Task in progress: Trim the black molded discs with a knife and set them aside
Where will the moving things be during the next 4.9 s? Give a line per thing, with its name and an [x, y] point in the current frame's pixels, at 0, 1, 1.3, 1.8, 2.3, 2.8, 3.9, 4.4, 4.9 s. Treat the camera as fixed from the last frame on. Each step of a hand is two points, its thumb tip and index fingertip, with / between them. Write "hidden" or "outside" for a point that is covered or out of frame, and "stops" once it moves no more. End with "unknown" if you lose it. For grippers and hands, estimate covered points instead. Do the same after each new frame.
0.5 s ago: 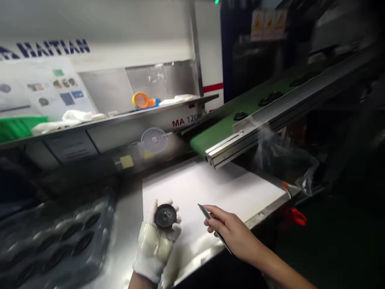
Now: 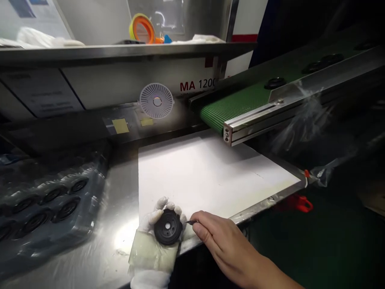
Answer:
white utility knife: [194, 223] [184, 226] [182, 225] [178, 229] [182, 228] [182, 228] [183, 225] [178, 234] [178, 235]
left hand: [163, 210]/[162, 200] [166, 206]/[167, 192] [163, 202]/[162, 195] [157, 202]/[156, 197] [163, 201]/[163, 196] [162, 204]/[162, 196] [161, 207]/[165, 194] [162, 205]/[163, 195] [162, 205]/[162, 196]
right hand: [199, 225]/[197, 234] [188, 227]/[191, 235] [185, 229]/[189, 237] [180, 232]/[183, 239] [183, 231]/[186, 238] [186, 231]/[186, 235] [185, 230]/[187, 235] [181, 236]/[183, 241] [180, 238]/[182, 242]

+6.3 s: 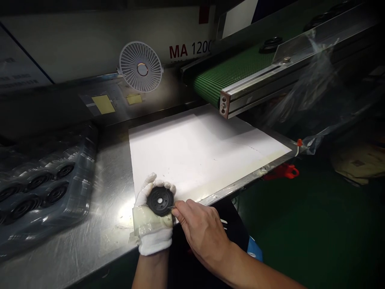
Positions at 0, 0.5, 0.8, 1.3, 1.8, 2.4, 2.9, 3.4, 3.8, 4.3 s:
white utility knife: [173, 208] [180, 202] [228, 197] [222, 197] [210, 228] [212, 195] [217, 202] [211, 193] [234, 186] [205, 196]
black molded disc: [160, 201] [157, 200] [158, 200] [164, 199] [169, 198] [171, 199] [176, 202] [179, 202] [176, 201] [185, 202]
left hand: [153, 185]/[152, 177] [148, 184]/[147, 179] [150, 184]/[148, 177] [151, 185]/[153, 173] [160, 184]/[161, 172] [170, 188]/[169, 181] [177, 200]/[174, 191] [184, 199]/[183, 192] [180, 200]/[176, 190] [187, 202]/[179, 188]
right hand: [177, 210]/[179, 214] [181, 205]/[182, 213] [203, 200]/[210, 205] [216, 202]/[211, 202] [196, 233]/[200, 235] [217, 201]/[202, 185] [213, 205]/[201, 196] [214, 198]/[198, 185] [229, 181]/[219, 170] [198, 203]/[191, 192]

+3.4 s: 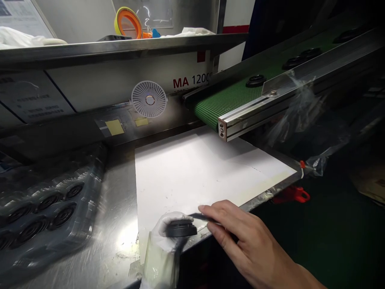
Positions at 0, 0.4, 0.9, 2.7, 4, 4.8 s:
white utility knife: [212, 221] [234, 213] [207, 222] [248, 167] [180, 224] [185, 219]
black molded disc: [181, 229] [179, 227] [188, 228] hidden [133, 170] [133, 170]
black molded disc: [256, 81] [256, 81] [256, 81] [223, 94] [168, 214] [168, 220]
left hand: [186, 226]/[185, 218] [182, 226]/[178, 215] [189, 230]/[181, 213] [229, 83]/[224, 83] [161, 200]/[163, 189] [161, 204]/[165, 191]
right hand: [215, 226]/[198, 212] [229, 207]/[220, 195] [200, 230]/[193, 217] [245, 168]/[236, 167] [183, 226]/[185, 231] [186, 223]/[188, 228]

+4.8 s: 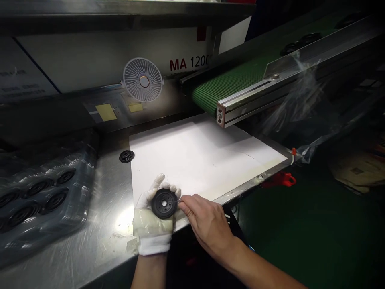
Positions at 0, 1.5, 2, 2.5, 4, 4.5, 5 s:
white utility knife: [180, 201] [174, 213] hidden hidden [177, 215] [210, 209] [212, 214]
black molded disc: [164, 203] [166, 201] hidden hidden [163, 201] [170, 198] [177, 193]
right hand: [182, 206]/[183, 210] [177, 215]/[180, 219] [176, 221]/[178, 222] [182, 212]/[185, 215] [181, 217]/[181, 223] [207, 207]/[202, 205] [201, 217]/[205, 216]

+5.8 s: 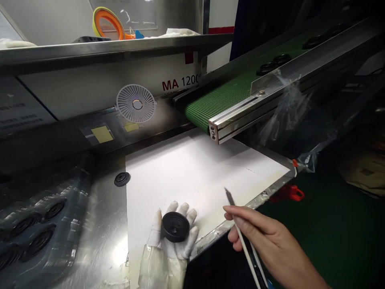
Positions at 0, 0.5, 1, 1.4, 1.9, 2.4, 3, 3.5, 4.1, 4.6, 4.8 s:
white utility knife: [245, 242] [260, 254] [227, 249] [227, 248] [228, 247] [225, 245] [223, 241] [221, 239] [228, 227] [236, 243] [236, 248]
black molded disc: [175, 226] [172, 250] [170, 252] [173, 254] [175, 256] [175, 257] [176, 256] [175, 254] [180, 251] stops
left hand: [164, 215]/[175, 203] [160, 225]/[176, 218] [158, 227]/[165, 220] [161, 228]/[170, 222] [165, 229]/[170, 225] [165, 227]/[171, 227] [165, 225]/[172, 225] [164, 227]/[169, 225] [181, 231]/[182, 222] [187, 240]/[176, 227] [184, 242]/[173, 231]
right hand: [236, 216]/[223, 201] [212, 248]/[209, 239] [193, 245]/[191, 239] [192, 245]/[192, 240] [192, 243]/[193, 242] [191, 244]/[192, 245] [191, 241]/[193, 243] [190, 240]/[191, 242] [208, 225]/[205, 224] [208, 236]/[204, 229] [207, 238]/[204, 233]

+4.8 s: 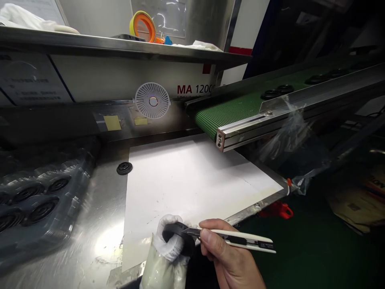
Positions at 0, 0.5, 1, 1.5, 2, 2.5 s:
white utility knife: [231, 239] [230, 240] [228, 200] [238, 199] [238, 199] [237, 193]
black molded disc: [179, 238] [177, 236] [172, 233] [178, 227] [200, 241] [193, 249]
left hand: [184, 230]/[173, 220] [181, 229]/[173, 219] [176, 227]/[166, 213] [185, 213]/[174, 207] [210, 229]/[197, 221] [202, 235]/[195, 227]
right hand: [206, 228]/[202, 226] [204, 232]/[199, 227] [221, 188]/[214, 185] [262, 195]/[256, 188] [240, 228]/[237, 233] [234, 193]/[230, 195]

